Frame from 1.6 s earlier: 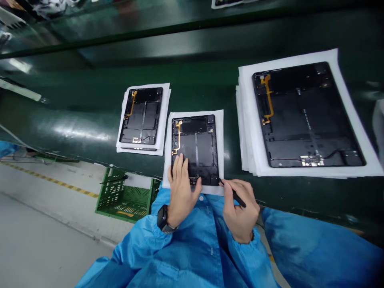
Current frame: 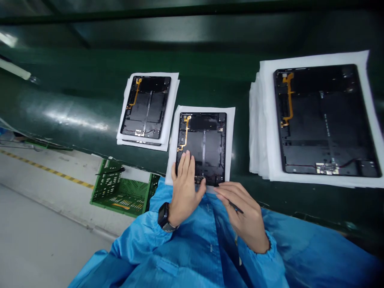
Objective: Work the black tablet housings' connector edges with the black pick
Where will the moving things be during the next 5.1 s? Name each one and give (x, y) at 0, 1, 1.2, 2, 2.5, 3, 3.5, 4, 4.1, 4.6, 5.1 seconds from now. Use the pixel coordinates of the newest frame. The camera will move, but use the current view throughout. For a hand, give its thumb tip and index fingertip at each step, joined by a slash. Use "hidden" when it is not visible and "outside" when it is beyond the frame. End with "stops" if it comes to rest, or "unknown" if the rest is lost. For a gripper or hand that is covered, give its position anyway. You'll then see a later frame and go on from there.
black pick: (230, 203) (234, 198) (239, 195) (241, 191) (238, 193) (237, 184) (242, 186) (240, 195) stops
right hand: (218, 197)/(211, 191) (223, 192)/(215, 189) (228, 189)/(221, 186) (231, 185)/(225, 183) (229, 187)/(221, 183) (228, 178)/(222, 178) (230, 184)/(224, 178) (228, 192)/(219, 183) stops

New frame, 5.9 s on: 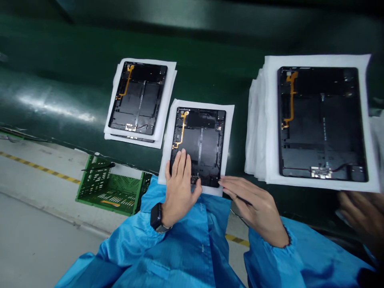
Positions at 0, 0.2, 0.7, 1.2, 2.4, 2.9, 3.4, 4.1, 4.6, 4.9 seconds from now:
black pick: (238, 197) (237, 195) (240, 188) (242, 190) (231, 194) (239, 186) (244, 187) (242, 189) stops
right hand: (223, 193)/(216, 184) (226, 192)/(217, 184) (228, 185)/(220, 180) (229, 187)/(222, 182) (219, 193)/(210, 181) (228, 187)/(220, 177) (232, 188)/(224, 177) (231, 189)/(223, 179) stops

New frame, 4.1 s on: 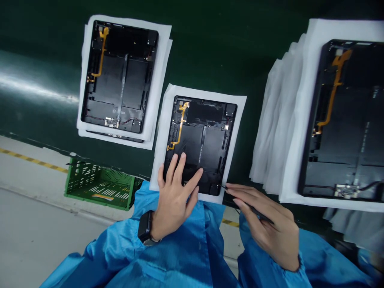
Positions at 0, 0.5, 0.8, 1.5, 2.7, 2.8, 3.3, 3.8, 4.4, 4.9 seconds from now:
black pick: (248, 206) (245, 202) (246, 203) (229, 217) (194, 195) (196, 190) (189, 187) (186, 185) (178, 182) (175, 179)
left hand: (193, 187)/(203, 170) (195, 187)/(203, 170) (193, 187)/(200, 169) (177, 192)/(185, 177) (167, 184)/(164, 175) (167, 187)/(164, 179) (161, 184)/(165, 178) (160, 183)/(164, 175) stops
right hand: (234, 202)/(226, 192) (231, 199)/(223, 191) (231, 200)/(223, 192) (216, 206)/(214, 202) (188, 194)/(183, 187) (191, 191)/(186, 185) (184, 188)/(180, 185) (183, 184)/(179, 182) (178, 184)/(176, 179) (168, 180)/(167, 182)

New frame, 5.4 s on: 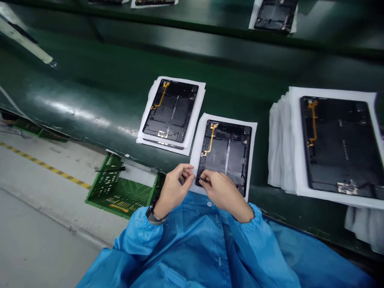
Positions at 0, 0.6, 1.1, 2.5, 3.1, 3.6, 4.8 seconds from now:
black pick: (205, 181) (205, 179) (207, 178) (202, 178) (203, 178) (205, 177) (223, 181)
left hand: (194, 175)/(194, 168) (196, 180)/(198, 183) (196, 179)/(197, 182) (193, 182)/(195, 182) (193, 178)/(194, 181) (195, 179)/(196, 180) (194, 181)/(194, 176)
right hand: (202, 180)/(201, 183) (204, 179)/(202, 183) (202, 178)/(202, 183) (201, 179)/(204, 184) (200, 179)/(205, 184) (200, 180)/(207, 184) (215, 178)/(212, 183)

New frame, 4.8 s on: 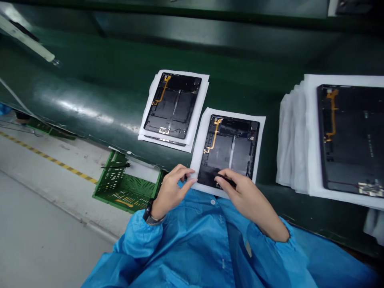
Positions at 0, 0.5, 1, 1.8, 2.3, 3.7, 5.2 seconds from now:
black pick: (226, 179) (213, 183) (213, 182) (215, 180) (211, 181) (228, 181) (232, 178)
left hand: (196, 179)/(196, 173) (201, 183)/(200, 166) stops
right hand: (217, 176)/(215, 181) (204, 178)/(206, 181) (203, 178)/(206, 180) (204, 177)/(206, 180) (203, 178)/(206, 180) (212, 175)/(212, 178) (216, 174)/(216, 178)

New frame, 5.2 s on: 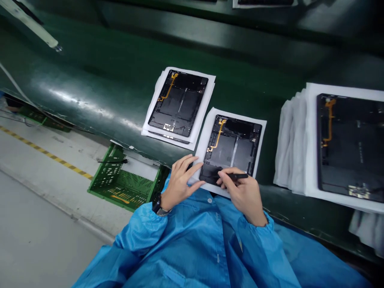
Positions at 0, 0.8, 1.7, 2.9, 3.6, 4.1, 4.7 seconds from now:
black pick: (235, 176) (247, 183) (246, 187) (240, 197) (247, 195) (246, 194) (243, 200)
right hand: (219, 172)/(219, 176) (231, 179)/(229, 181) (231, 183)/(227, 184) (228, 189)/(223, 189) (233, 187)/(229, 188) (232, 187)/(228, 189) (230, 191)/(225, 190)

